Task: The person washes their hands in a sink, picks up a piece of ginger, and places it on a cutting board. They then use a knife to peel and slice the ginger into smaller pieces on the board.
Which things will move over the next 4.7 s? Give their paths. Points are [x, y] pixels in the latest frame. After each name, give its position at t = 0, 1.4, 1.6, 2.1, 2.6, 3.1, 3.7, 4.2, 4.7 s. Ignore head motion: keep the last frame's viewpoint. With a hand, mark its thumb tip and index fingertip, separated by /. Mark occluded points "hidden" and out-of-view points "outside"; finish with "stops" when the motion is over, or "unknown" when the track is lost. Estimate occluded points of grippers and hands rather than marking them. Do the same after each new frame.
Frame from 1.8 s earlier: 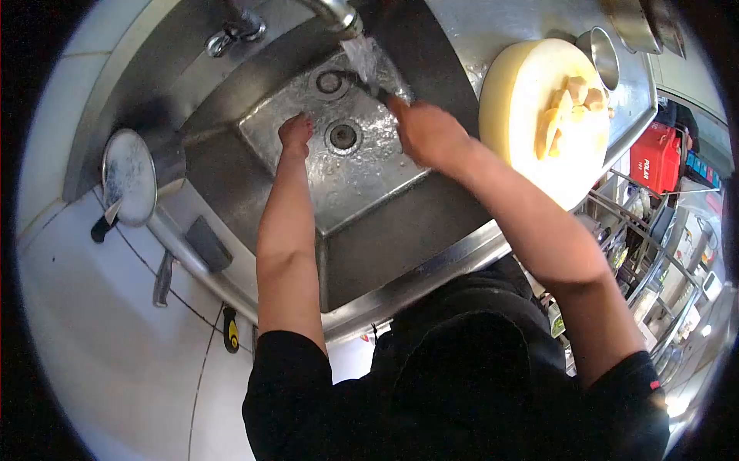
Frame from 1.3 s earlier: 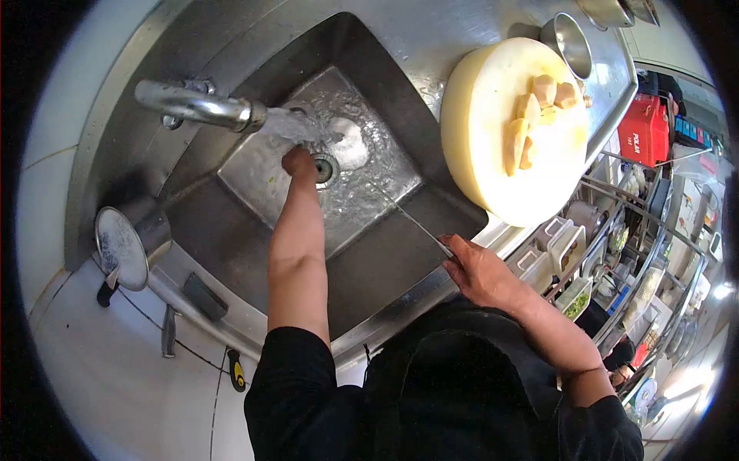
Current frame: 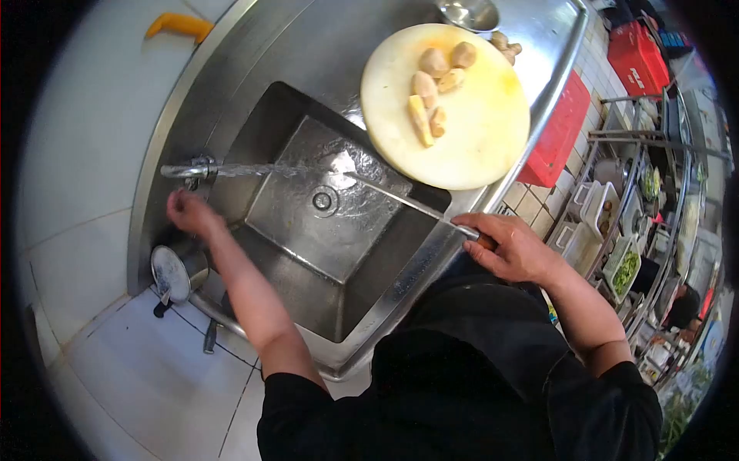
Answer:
steel cleaver: [404, 201] [578, 207] [586, 188] [581, 169] [581, 98] [537, 143] [534, 142] [521, 140] [526, 139]
large knobbly ginger root: [506, 47] [506, 47] [495, 46] [553, 72] [493, 133] [468, 145] [479, 137] stops
left hand: [182, 190]/[179, 189] [524, 65]/[506, 44] [508, 66]/[490, 35] [569, 70]/[549, 60] [498, 156]/[494, 130] [477, 153]/[453, 139] [489, 145]/[469, 129] stops
right hand: [475, 248]/[460, 222] [577, 227]/[580, 223] [585, 210]/[587, 208] [583, 191]/[583, 187] [593, 135]/[589, 124] [573, 168]/[566, 157] [576, 170]/[572, 160] [566, 168]/[560, 157] [568, 166]/[561, 157]

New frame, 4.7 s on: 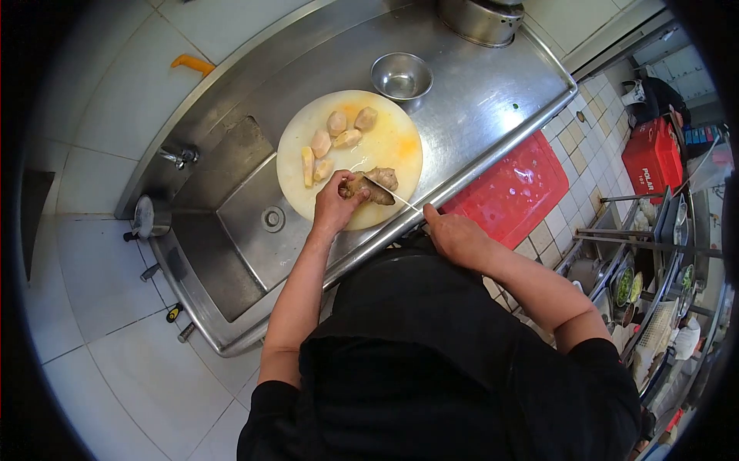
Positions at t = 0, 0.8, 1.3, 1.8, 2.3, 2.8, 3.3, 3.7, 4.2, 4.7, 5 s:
steel cleaver: [393, 195] [408, 189] [417, 192] [409, 201] [385, 199] [382, 202] [409, 198] [387, 201] [382, 197] [373, 190] [379, 191]
large knobbly ginger root: [365, 187] [362, 191] [357, 192] [355, 201] [353, 204] [352, 206] [356, 211] [355, 206] [354, 206] [357, 211] [355, 217]
left hand: [370, 194]/[354, 180] [362, 194]/[350, 178] [360, 205]/[336, 188] [359, 205]/[344, 194] [358, 208]/[343, 194] [359, 212]/[342, 196] [363, 220]/[345, 205] [362, 210]/[350, 193] [361, 210]/[349, 195] [362, 222]/[347, 203] [354, 226]/[339, 202]
right hand: [440, 229]/[436, 220] [440, 210]/[434, 209] [452, 224]/[453, 216] [446, 230]/[449, 223] [429, 227]/[428, 219] [428, 234]/[426, 224] [450, 230]/[452, 225] [433, 229]/[435, 223] [428, 227]/[426, 218] [414, 216]/[412, 207] [420, 218]/[421, 211]

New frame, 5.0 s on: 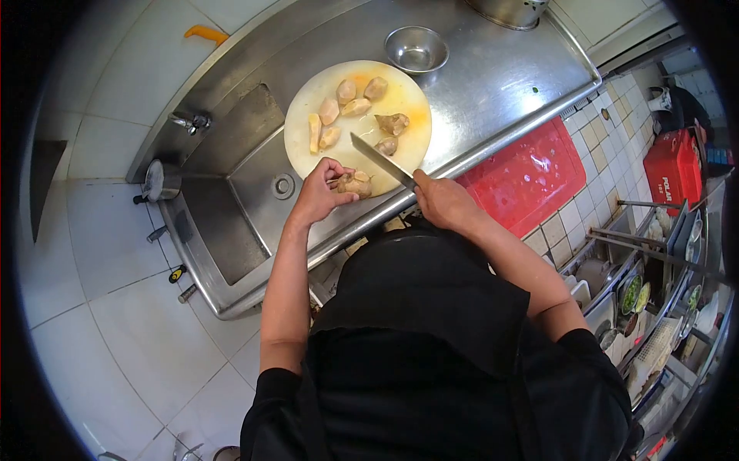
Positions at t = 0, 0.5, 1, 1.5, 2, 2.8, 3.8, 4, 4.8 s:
steel cleaver: [383, 160] [374, 168] [365, 164] [383, 163] [401, 172] [366, 178] [354, 157] [364, 156] [368, 165]
long yellow peeled ginger piece: [314, 131] [314, 131] [314, 131] [314, 131] [321, 98] stops
small peeled ginger piece: [329, 137] [329, 137] [329, 137] [329, 137] [337, 111] stops
pale oval peeled ginger piece: [329, 109] [329, 109] [329, 109] [329, 109] [336, 91] stops
round peeled ginger piece: [346, 91] [346, 91] [346, 91] [346, 91] [354, 82] stops
left hand: [356, 194]/[343, 169] [359, 182]/[350, 164] [362, 180]/[349, 163] [349, 183]/[341, 164] [343, 119]/[312, 88] [358, 183]/[341, 169] [355, 185]/[343, 167] [356, 188]/[347, 167] [357, 185]/[351, 166]
right hand: [423, 191]/[425, 184] [418, 204]/[422, 199] [407, 203]/[407, 192] [421, 198]/[421, 189] [435, 209]/[439, 202] [413, 216]/[413, 204] [392, 195]/[388, 181] [402, 196]/[400, 185] [416, 209]/[409, 194]

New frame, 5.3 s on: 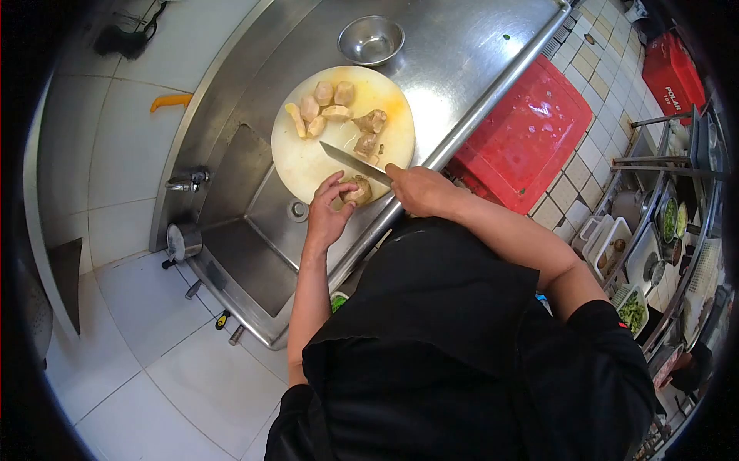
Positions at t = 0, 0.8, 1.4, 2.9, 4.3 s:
steel cleaver: [356, 164] [350, 168] [349, 166] [350, 182] [351, 180]
large knobbly ginger root: [357, 191] [345, 185] [343, 183] [341, 186] [341, 192]
left hand: [361, 203]/[355, 186] [350, 190]/[336, 181] [352, 186]/[336, 175] [353, 188]/[335, 178] [343, 191]/[330, 192]
right hand: [398, 186]/[398, 179] [393, 190]/[394, 181] [402, 192]/[402, 183] [412, 204]/[407, 193] [398, 199]/[400, 189]

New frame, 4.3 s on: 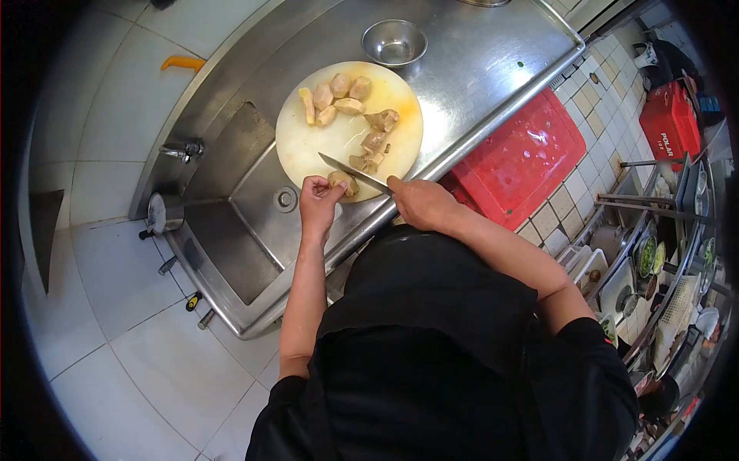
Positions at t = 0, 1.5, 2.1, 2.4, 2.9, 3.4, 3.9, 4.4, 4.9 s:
steel cleaver: [354, 173] [332, 163] [357, 150] [351, 160] [360, 176] [360, 181] [354, 178] [351, 184] [346, 182]
large knobbly ginger root: [343, 183] [338, 187] [331, 194] [335, 176] [339, 182] [332, 177] [335, 179] [335, 187] [332, 185]
left hand: [343, 184]/[329, 183] [347, 196]/[334, 178] [337, 203]/[324, 185] [341, 192]/[334, 178] [350, 191]/[333, 174] [344, 180]/[327, 170] [346, 182]/[329, 173] [344, 193]/[330, 178] [344, 189]/[328, 177]
right hand: [399, 198]/[401, 190] [380, 190]/[378, 179] [387, 177]/[387, 168] [393, 187]/[394, 180] [405, 205]/[406, 196] [416, 215]/[413, 204] [408, 211]/[402, 198] [407, 214]/[403, 201] [403, 215]/[397, 202]

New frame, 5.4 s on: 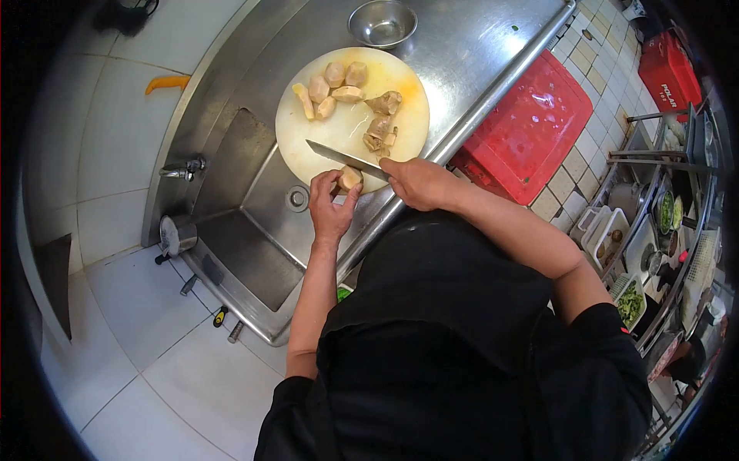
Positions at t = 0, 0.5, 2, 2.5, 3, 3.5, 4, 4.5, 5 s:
steel cleaver: [346, 159] [346, 154] [344, 172] [331, 162] [343, 157] [342, 185] [352, 157] [354, 178] [352, 174]
large knobbly ginger root: [350, 179] [349, 187] [343, 185] [348, 187] [347, 192] [348, 196] [343, 192] stops
left hand: [361, 187]/[342, 172] [362, 198]/[344, 184] [353, 185]/[334, 176] [360, 194]/[341, 178] [353, 206]/[339, 188] [354, 205]/[338, 187] [349, 202]/[331, 191] [336, 187]/[332, 185] [348, 200]/[331, 180]
right hand: [398, 181]/[392, 173] [382, 172]/[378, 162] [407, 194]/[399, 183] [374, 183]/[374, 172] [396, 179]/[396, 171] [402, 199]/[393, 188] [401, 178]/[404, 173] [407, 200]/[409, 192] [399, 191]/[401, 184]

